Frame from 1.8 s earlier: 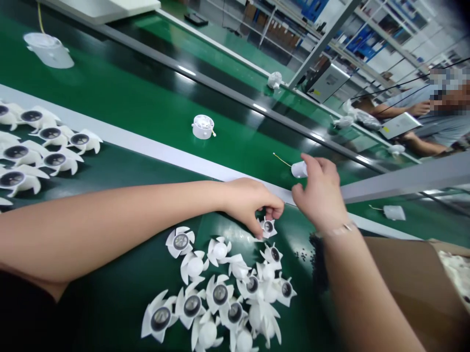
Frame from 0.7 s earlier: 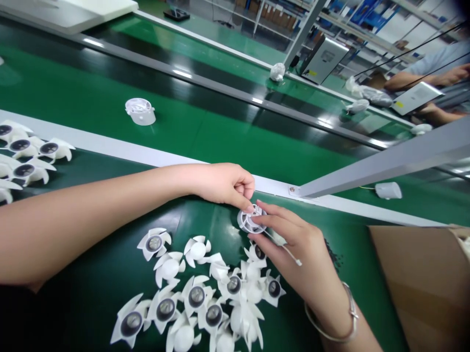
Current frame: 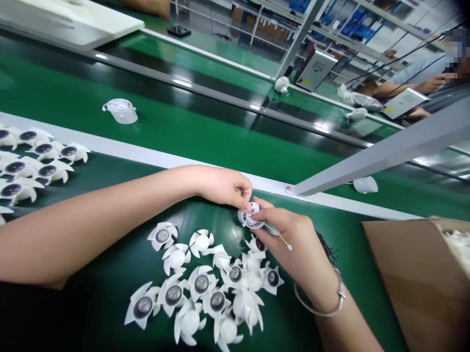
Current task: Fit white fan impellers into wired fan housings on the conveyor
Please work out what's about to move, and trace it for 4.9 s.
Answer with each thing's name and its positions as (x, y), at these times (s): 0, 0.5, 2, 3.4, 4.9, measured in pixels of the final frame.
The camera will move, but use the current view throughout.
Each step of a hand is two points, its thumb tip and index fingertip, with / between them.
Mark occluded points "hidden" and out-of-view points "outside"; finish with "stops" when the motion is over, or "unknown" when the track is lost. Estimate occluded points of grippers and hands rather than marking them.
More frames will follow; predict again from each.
white wired fan housing: (250, 215) (254, 219) (100, 108) stops
white fan impeller: (201, 242) (201, 242) (253, 228) (249, 227) (248, 224)
left hand: (252, 213)/(242, 207) (236, 228)/(232, 211) (243, 231)/(254, 220) (241, 226)/(249, 219) (240, 223)/(243, 216)
right hand: (259, 226)/(252, 222) (257, 230)/(251, 223) (264, 228)/(267, 213) (257, 229)/(254, 213) (260, 247)/(246, 219)

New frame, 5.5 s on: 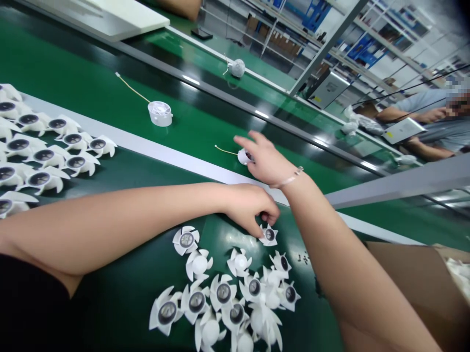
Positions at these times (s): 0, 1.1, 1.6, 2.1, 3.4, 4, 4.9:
white wired fan housing: (245, 156) (267, 233) (261, 226) (182, 102) stops
white fan impeller: (239, 263) (239, 263) (239, 263) (245, 260) (271, 230) stops
left hand: (260, 232)/(269, 228) (285, 230)/(279, 216) (282, 227)/(266, 217) (242, 263)/(260, 266) (266, 241)/(274, 226) (265, 237)/(278, 227) (264, 238)/(278, 225)
right hand: (253, 163)/(236, 143) (288, 240)/(278, 237) (282, 239)/(278, 235) (308, 227)/(305, 210) (281, 232)/(288, 220) (276, 239)/(271, 234) (308, 228)/(302, 222)

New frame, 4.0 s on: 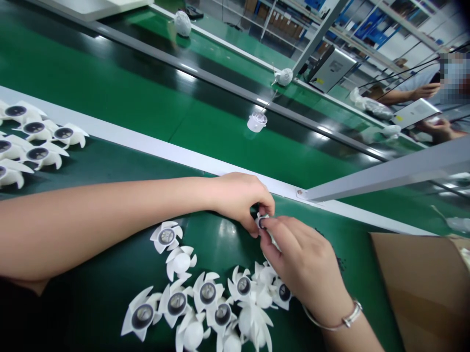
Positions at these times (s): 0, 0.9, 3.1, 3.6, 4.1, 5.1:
white fan impeller: (262, 222) (261, 222) hidden outside hidden hidden
white fan impeller: (167, 236) (167, 236) (167, 236) (167, 236) (167, 236) (204, 213)
right hand: (267, 234)/(261, 228) (303, 220)/(298, 214) (290, 220)/(289, 222) unknown

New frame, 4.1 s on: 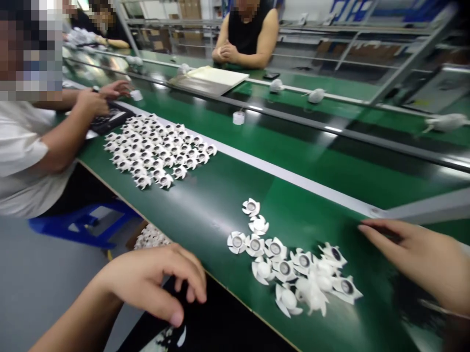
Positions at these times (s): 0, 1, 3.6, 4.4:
white wired fan housing: outside outside (376, 221) (287, 205)
white fan impeller: (251, 207) (275, 203) (286, 210) hidden
left hand: (182, 329)/(206, 306) (279, 213)/(286, 200) (290, 212)/(298, 188) (288, 200)/(287, 190)
right hand: (364, 235)/(367, 233) (395, 267)/(378, 247) (348, 228)/(358, 224) (289, 212)/(285, 206)

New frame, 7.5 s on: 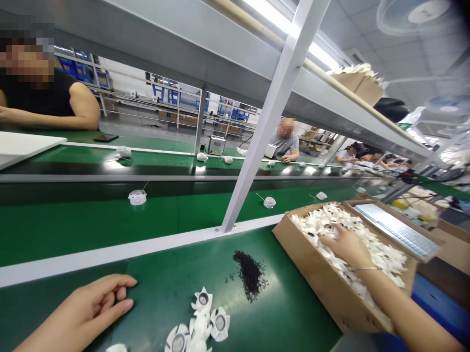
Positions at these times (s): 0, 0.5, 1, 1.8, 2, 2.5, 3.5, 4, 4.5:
handful of white fan impellers: hidden (338, 228) (354, 197) (144, 295) (149, 297) (149, 297) hidden hidden hidden
white fan impeller: hidden hidden hidden hidden (149, 273) (160, 268) (173, 261) (170, 256) (170, 261)
right hand: (322, 234)/(331, 225) (330, 228)/(342, 220) (333, 205)/(348, 192) (141, 335)/(130, 278) (198, 262)/(193, 249) (240, 257)/(238, 264) (233, 304)/(230, 271) (247, 284)/(244, 282) (241, 281)/(238, 282)

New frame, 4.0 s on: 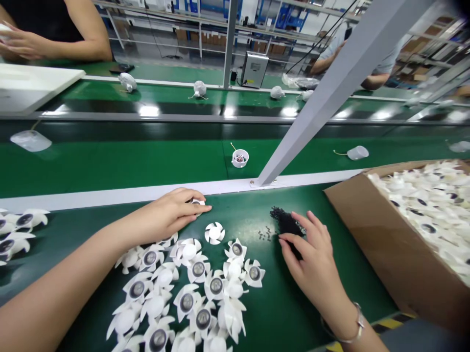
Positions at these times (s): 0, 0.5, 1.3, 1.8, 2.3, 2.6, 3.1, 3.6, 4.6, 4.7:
white wired fan housing: (240, 157) (240, 157) (240, 157) (240, 157) (185, 162) (219, 182) (197, 206) (192, 207) (198, 155) (198, 155)
white fan impeller: hidden (167, 237) (167, 237) (167, 237) (167, 237) (167, 237) (167, 237) (167, 237) (188, 213) (188, 212)
left hand: (196, 217)/(213, 209) (196, 218)/(205, 200) (190, 217)/(198, 205) (191, 219)/(200, 202) (192, 221)/(201, 199) (191, 189)/(196, 191) (196, 199)/(197, 191) (188, 204)/(192, 194) (188, 212)/(188, 201) (188, 213)/(189, 200)
right hand: (285, 243)/(281, 240) (277, 239)/(274, 238) (201, 207)/(197, 208) (209, 199)/(199, 193) (186, 168)/(177, 158) (206, 188)/(211, 176) (202, 213)/(197, 209) (199, 217)/(197, 213) (261, 233)/(250, 216) (259, 232)/(249, 218)

